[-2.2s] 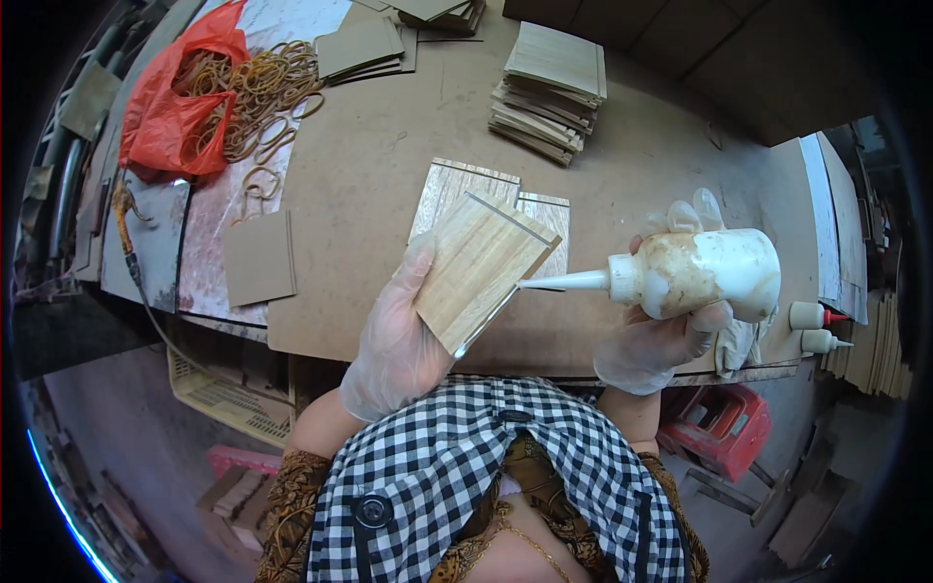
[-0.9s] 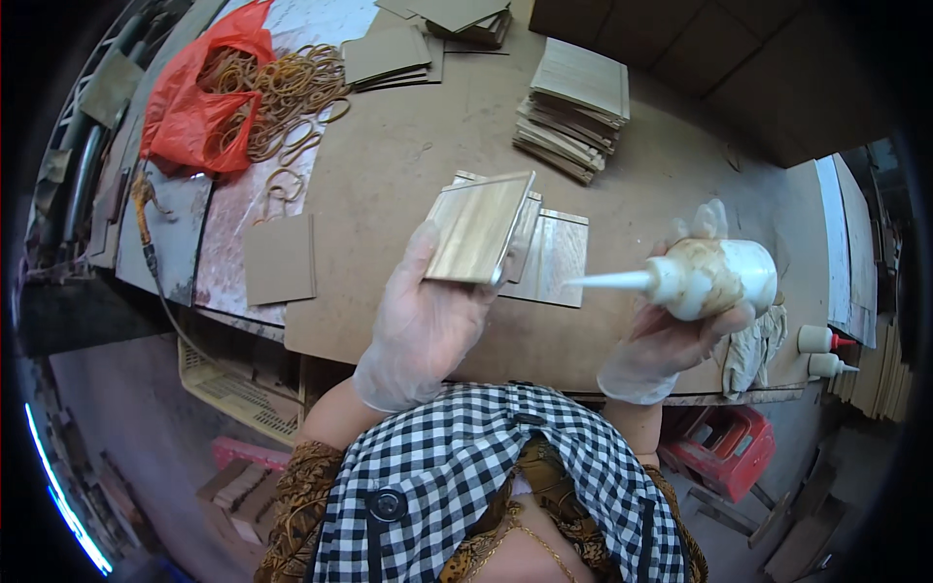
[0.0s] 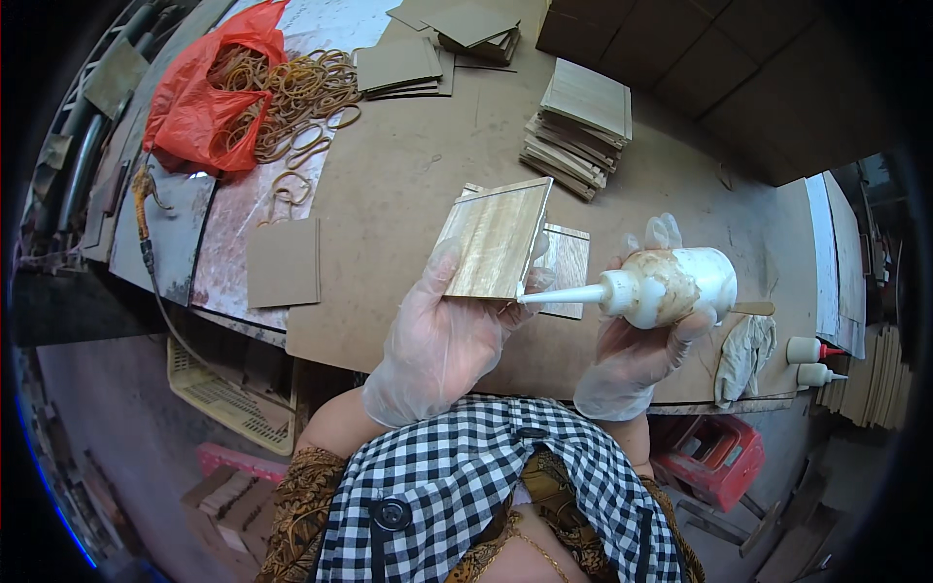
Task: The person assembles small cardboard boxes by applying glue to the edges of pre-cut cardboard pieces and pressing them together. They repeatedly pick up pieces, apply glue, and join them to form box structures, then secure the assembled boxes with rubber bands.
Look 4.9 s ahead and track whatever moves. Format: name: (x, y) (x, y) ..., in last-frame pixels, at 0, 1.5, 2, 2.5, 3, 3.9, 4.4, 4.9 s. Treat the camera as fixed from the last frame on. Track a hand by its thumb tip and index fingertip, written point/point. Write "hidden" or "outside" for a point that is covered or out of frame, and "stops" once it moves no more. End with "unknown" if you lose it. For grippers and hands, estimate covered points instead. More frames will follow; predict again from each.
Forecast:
large white glue bottle: (668, 287) (676, 282) (671, 286) (680, 291) (728, 306) (721, 322) (705, 355) (702, 375)
grooved wood-grain panel: (494, 242) (389, 207) stops
grooved wood-grain panel: (586, 98) (586, 98) (586, 98) (583, 106) (533, 263) (538, 289) stops
left hand: (446, 247)/(500, 224) (355, 262)/(369, 292) (542, 155)/(576, 60) (556, 159)/(592, 53) (530, 328)/(505, 213) (518, 348)/(517, 236) (516, 356)/(521, 250) (526, 356)/(516, 245)
right hand: (719, 318)/(674, 233) (710, 306)/(683, 251) (701, 312)/(664, 248) (710, 314)/(676, 252) (749, 340)/(746, 251) (708, 370)/(751, 240) (630, 385)/(710, 277) (633, 394)/(705, 300)

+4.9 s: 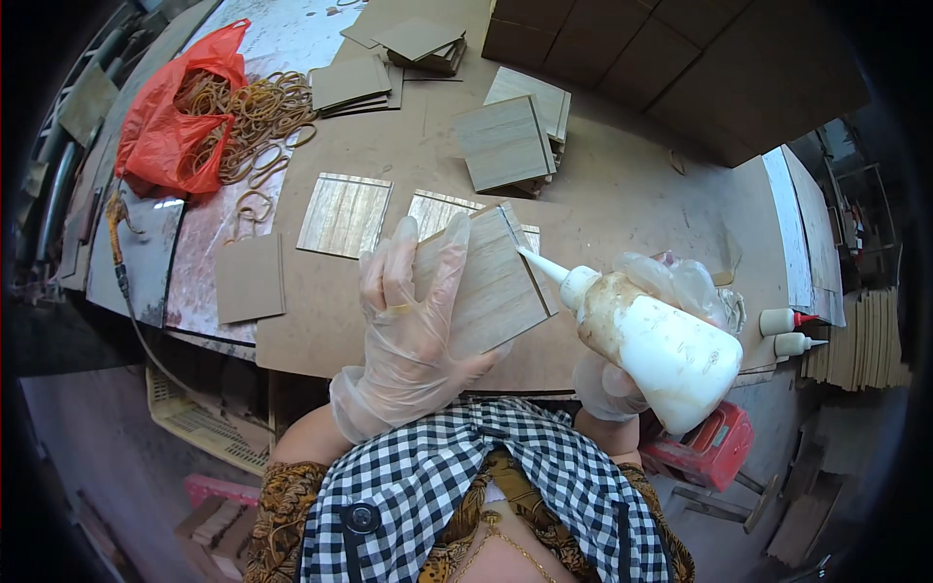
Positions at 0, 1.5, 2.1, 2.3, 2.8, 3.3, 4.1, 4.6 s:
large white glue bottle: (653, 340) (660, 290) (606, 266) (659, 271) (702, 334) (699, 340) (696, 320) (696, 304)
grooved wood-grain panel: (484, 281) (491, 286) (500, 289) (485, 277) (475, 284) (475, 288) (479, 299) (482, 308)
left hand: (482, 347)/(456, 236) (505, 343)/(472, 265) (476, 282)/(496, 268) (454, 273)/(477, 262) (451, 286)/(463, 276) (451, 292)/(462, 280) (456, 299)/(462, 281) (459, 298)/(468, 284)
right hand: (582, 364)/(648, 269) (707, 318)/(661, 246) (664, 283)/(600, 221) (709, 305)/(671, 230) (730, 392)/(722, 286) (721, 407)/(724, 293) (721, 377)/(718, 277) (726, 351)/(711, 253)

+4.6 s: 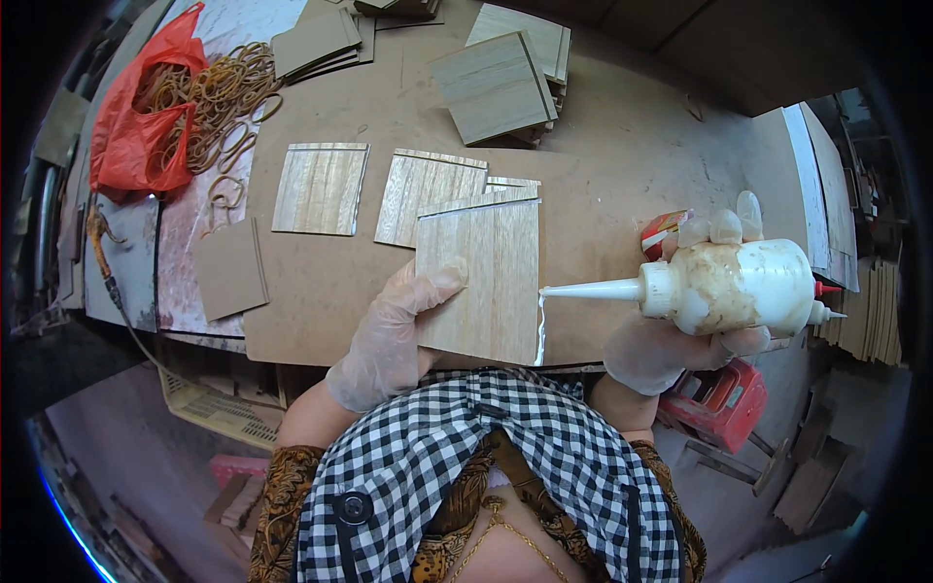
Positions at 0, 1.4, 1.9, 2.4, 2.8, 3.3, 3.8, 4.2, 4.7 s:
large white glue bottle: (727, 287) (731, 240) (724, 207) (645, 105) (672, 123) (672, 143) stops
grooved wood-grain panel: (480, 278) (487, 298) (489, 304) (370, 260) (362, 281) (379, 292) stops
left hand: (450, 273)/(463, 251) (456, 293)/(476, 265) (458, 298)/(482, 272) (339, 276)/(349, 248) (336, 289)/(346, 266) (356, 284)/(371, 270) (318, 291)/(308, 277) (255, 312)/(221, 219) (246, 322)/(220, 227)
right hand: (759, 353)/(745, 223) (781, 289)/(742, 181) (774, 240)/(735, 156) (684, 116)/(649, 91) (686, 151)/(662, 99) (659, 130)/(619, 103) (531, 106)/(580, 95) (530, 107)/(567, 109) (559, 89)/(567, 102)

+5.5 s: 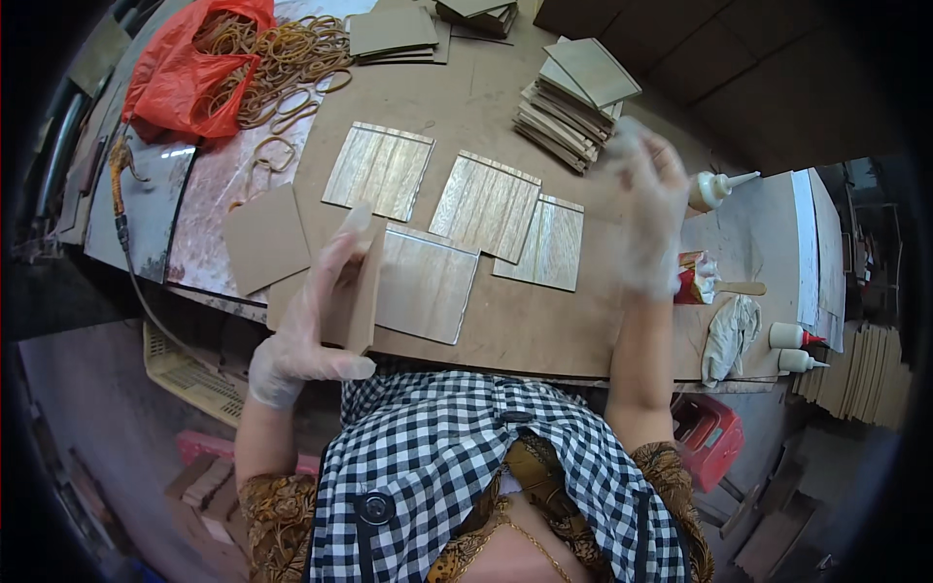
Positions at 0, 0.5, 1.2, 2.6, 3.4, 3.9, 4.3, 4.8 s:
grooved wood-grain panel: (423, 284) (423, 284) (423, 284) (423, 284) (454, 307) stops
plain brown cardboard square: (354, 294) (390, 319) (483, 279) (508, 250) (462, 243) (467, 244) (469, 248) (470, 255)
left hand: (362, 379)/(351, 230) (390, 403)/(376, 245) (475, 354)/(479, 193) (340, 208)/(371, 174) (403, 341)/(412, 326) (410, 339)/(417, 325) (414, 334)/(423, 315) (416, 328)/(427, 314)
right hand: (628, 143)/(625, 133) (522, 318)/(519, 307) (551, 276)/(572, 226) (536, 249)/(548, 225) (496, 249)/(502, 232) (501, 253)/(512, 235) (503, 256)/(514, 236) (508, 262)/(515, 249)

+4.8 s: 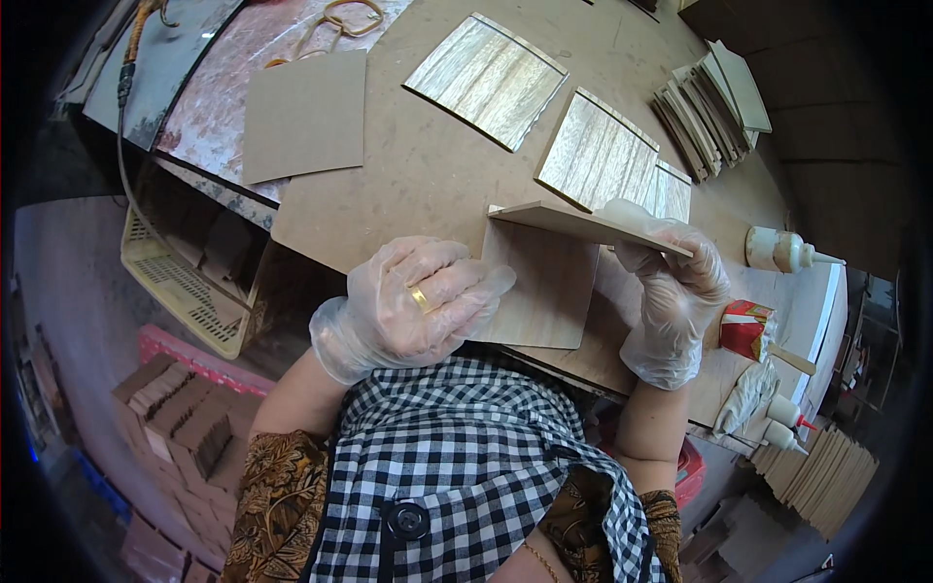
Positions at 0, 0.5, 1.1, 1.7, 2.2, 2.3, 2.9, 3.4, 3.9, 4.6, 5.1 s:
grooved wood-grain panel: (485, 82) (485, 82) (485, 82) (485, 82) (485, 82) (485, 82) (482, 77) (479, 75) (448, 68) (430, 266) (429, 283)
grooved wood-grain panel: (536, 283) (531, 292) (511, 299) (536, 287) stops
plain brown cardboard square: (586, 226) (576, 259) (569, 277) (573, 248) (557, 229) stops
left hand: (473, 292)/(500, 280) (474, 302)/(491, 287) (461, 313)/(485, 293) (444, 280)/(468, 243) (465, 95)/(431, 72) (454, 98)/(428, 79) (416, 111)/outside (431, 84)/outside outside (409, 167)/(414, 155) (413, 175)/(413, 173)
right hand: (620, 249)/(643, 239) (605, 280)/(644, 277) (611, 276)/(643, 280) (612, 266)/(615, 246) (591, 251)/(595, 237) (588, 248)/(593, 235) (586, 243)/(597, 243) (582, 245)/(595, 240) (585, 245)/(598, 239) (593, 249)/(602, 244) (598, 244)/(603, 243)

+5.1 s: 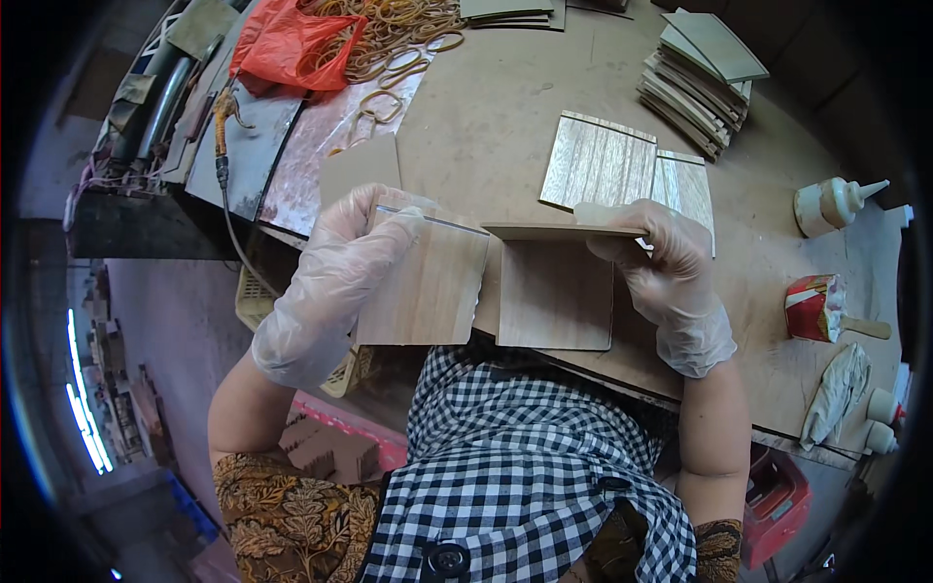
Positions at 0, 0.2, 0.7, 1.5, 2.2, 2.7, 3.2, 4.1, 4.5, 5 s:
grooved wood-grain panel: (424, 280) (431, 286) (443, 284) (469, 290) (486, 291) (481, 291) (492, 292) (479, 281) stops
plain brown cardboard square: (563, 233) (561, 233) (559, 231) (555, 228) (547, 227) (543, 228) (550, 214) (536, 210) (540, 214) (542, 216)
left hand: (419, 213)/(426, 213) (432, 224)/(437, 220) (446, 216)/(448, 216) (478, 221)/(475, 227) (527, 288)/(499, 229) (511, 289)/(495, 234) (548, 275)/(528, 231) (438, 294)/(475, 261) (437, 291)/(465, 268) (476, 266)/(476, 267)
right hand: (608, 243)/(600, 238) (608, 241)/(601, 237) (605, 241)/(600, 235) (602, 237)/(596, 224) (597, 239)/(592, 225) (598, 244)/(589, 228) (587, 222)/(590, 208) (587, 213)/(583, 200) (587, 222)/(588, 197) (588, 220)/(588, 208)

